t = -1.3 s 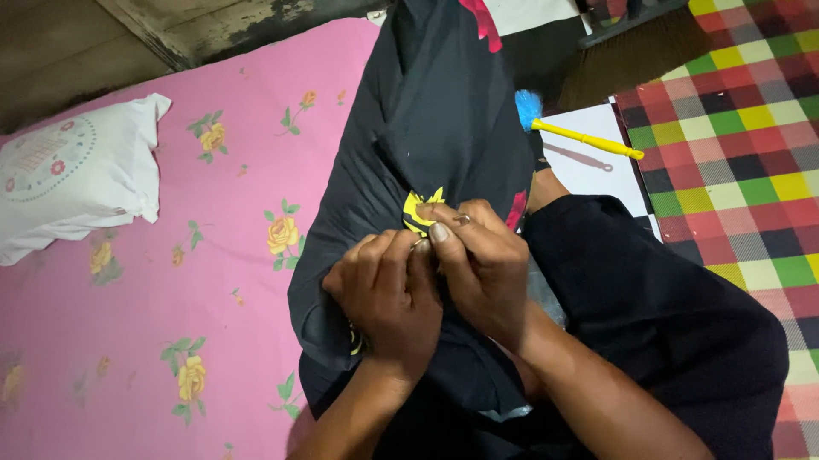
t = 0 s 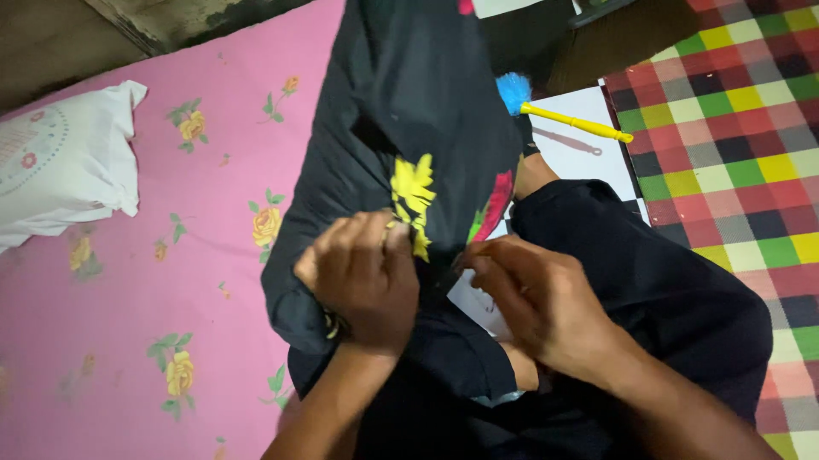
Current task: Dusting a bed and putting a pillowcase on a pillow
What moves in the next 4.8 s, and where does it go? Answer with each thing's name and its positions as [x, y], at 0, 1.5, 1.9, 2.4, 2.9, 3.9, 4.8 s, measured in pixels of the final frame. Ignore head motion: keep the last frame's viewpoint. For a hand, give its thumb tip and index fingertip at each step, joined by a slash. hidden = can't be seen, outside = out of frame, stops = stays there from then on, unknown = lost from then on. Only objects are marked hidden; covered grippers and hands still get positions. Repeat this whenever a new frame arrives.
pillow in black floral pillowcase: [390, 160] [397, 156] [393, 155] [394, 169] [370, 175] [363, 192] [268, 223]
metal safety pin: [490, 304] [591, 193] [581, 217] [574, 217] [582, 219] stops
left hand: [401, 221]/[391, 216] [372, 225]/[363, 220] [369, 227]/[358, 221] [356, 228]/[358, 224] [217, 242]/[235, 243] [337, 306]/[302, 290] [195, 342]/[204, 347]
right hand: [476, 259]/[481, 284] [574, 196]/[585, 199] [579, 196]/[597, 207] [583, 197]/[589, 196] [467, 236]/[469, 215] [469, 163]/[462, 129] [443, 263]/[430, 285]

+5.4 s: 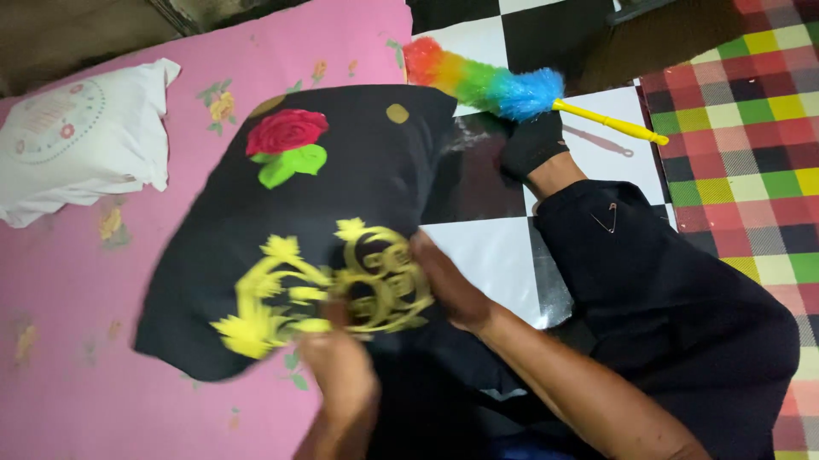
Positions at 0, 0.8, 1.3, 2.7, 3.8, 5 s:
pillow in black floral pillowcase: [305, 224] [305, 234] [298, 256] [288, 250] [294, 247] [314, 266]
left hand: [329, 298]/[347, 323] [418, 279]/[405, 276] [434, 329]/[411, 312] [225, 301]/[236, 313] [241, 363]/[221, 351] [299, 447]/[274, 421]
right hand: [412, 238]/[403, 242] [401, 211]/[391, 180] [451, 254]/[446, 258] [350, 268]/[339, 243] [388, 217]/[395, 196] [536, 245]/[518, 217]

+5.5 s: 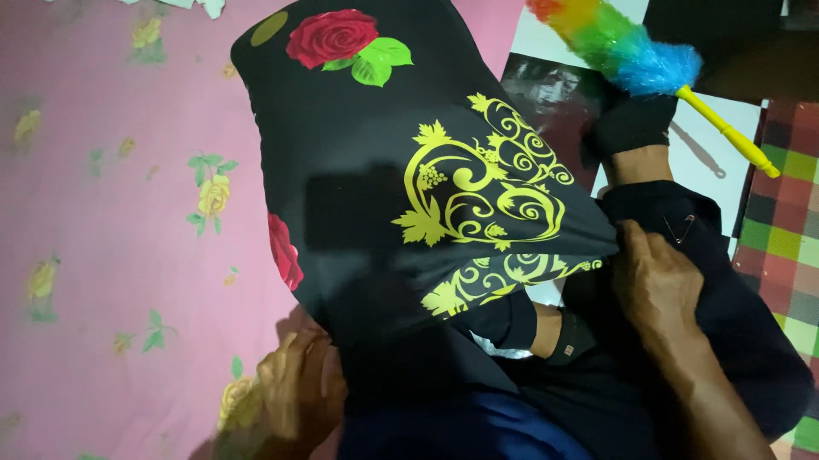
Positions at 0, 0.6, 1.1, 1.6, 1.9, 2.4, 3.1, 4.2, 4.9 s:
left hand: [334, 363]/[328, 338] [355, 323]/[354, 329] [357, 343]/[332, 329] [343, 339]/[346, 340] [323, 344]/[315, 355] [351, 341]/[306, 309] [325, 326]/[339, 301] [349, 343]/[349, 352] [323, 336]/[301, 330]
right hand: [628, 252]/[622, 222] [580, 242]/[576, 211] [612, 236]/[610, 200] [614, 237]/[610, 203] [600, 252]/[591, 215] [609, 250]/[603, 208] [609, 245]/[594, 213] [579, 219]/[574, 224] [607, 228]/[608, 217]

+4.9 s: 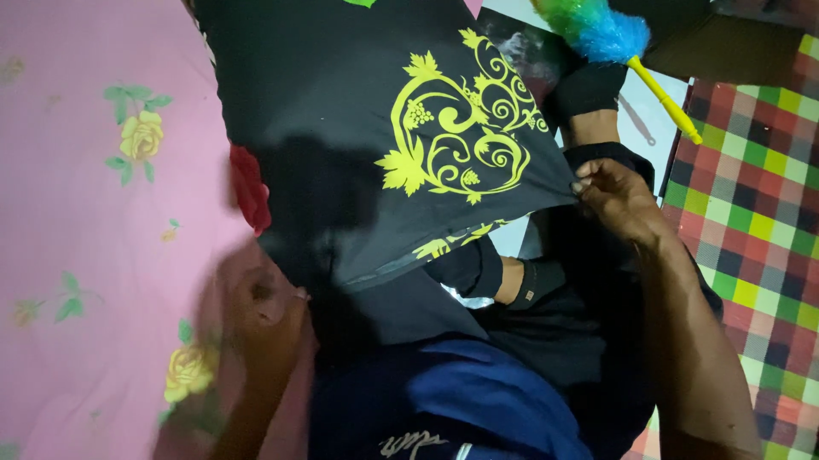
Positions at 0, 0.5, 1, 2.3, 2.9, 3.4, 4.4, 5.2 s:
pillow in black floral pillowcase: [371, 128] [369, 128] [373, 121] [381, 121] [376, 117] [377, 120] [372, 121] [383, 115]
left hand: [299, 295]/[275, 288] [441, 264]/[429, 219] [380, 242]/[399, 228] [305, 304]/[316, 289] [293, 275]/[288, 272] [290, 265]/[284, 275] [288, 257]/[268, 249] [288, 261]/[294, 267]
right hand: [577, 188]/[578, 177] [582, 186]/[583, 173] [568, 218]/[561, 179] [586, 191]/[576, 180] [573, 184]/[570, 189] [562, 187]/[574, 187] [548, 205]/[547, 181] [555, 195]/[553, 184]

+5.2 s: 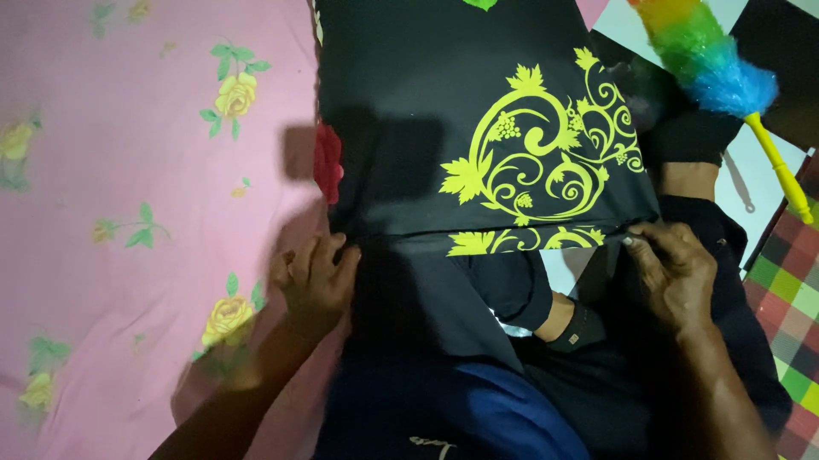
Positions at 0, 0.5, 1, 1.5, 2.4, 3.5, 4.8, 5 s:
pillow in black floral pillowcase: [473, 121] [475, 121] [467, 118] [471, 114] [462, 107] [457, 101] [455, 90] [457, 89]
left hand: [350, 242]/[354, 250] [352, 222]/[358, 227] [351, 228]/[361, 231] [347, 236]/[356, 222] [349, 206]/[327, 234] [497, 207]/[503, 202] [502, 208]/[517, 199] [504, 205]/[520, 197]
right hand: [633, 241]/[633, 229] [628, 236]/[629, 225] [639, 238]/[636, 225] [650, 238]/[649, 229] [625, 205]/[643, 216] [626, 206]/[643, 200] [530, 186]/[537, 166] [538, 180]/[549, 168]

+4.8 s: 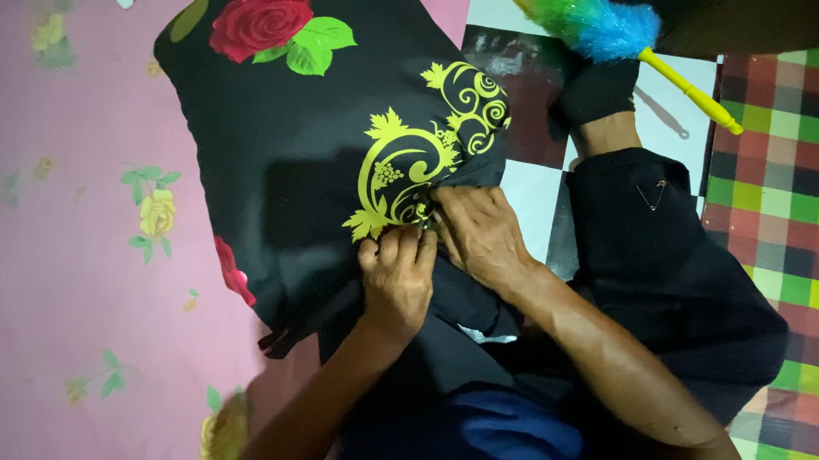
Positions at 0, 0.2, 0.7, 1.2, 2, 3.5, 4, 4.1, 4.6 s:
pillow in black floral pillowcase: [326, 153] [328, 151] [332, 150] [331, 156] [337, 156] [335, 148] [334, 141] stops
left hand: [418, 244]/[430, 229] [420, 240]/[431, 227] [419, 240]/[427, 227] [416, 242]/[421, 231] [331, 321]/[317, 309] [292, 291]/[299, 289] [277, 290]/[291, 277] [278, 297]/[303, 280] [312, 264]/[316, 264]
right hand: [438, 213]/[435, 192] [444, 203]/[448, 189] [437, 221]/[433, 200] [443, 220]/[429, 206] [437, 216]/[428, 208] [444, 224]/[434, 212] [451, 226]/[434, 209] [450, 226]/[435, 209] [449, 224]/[440, 212]

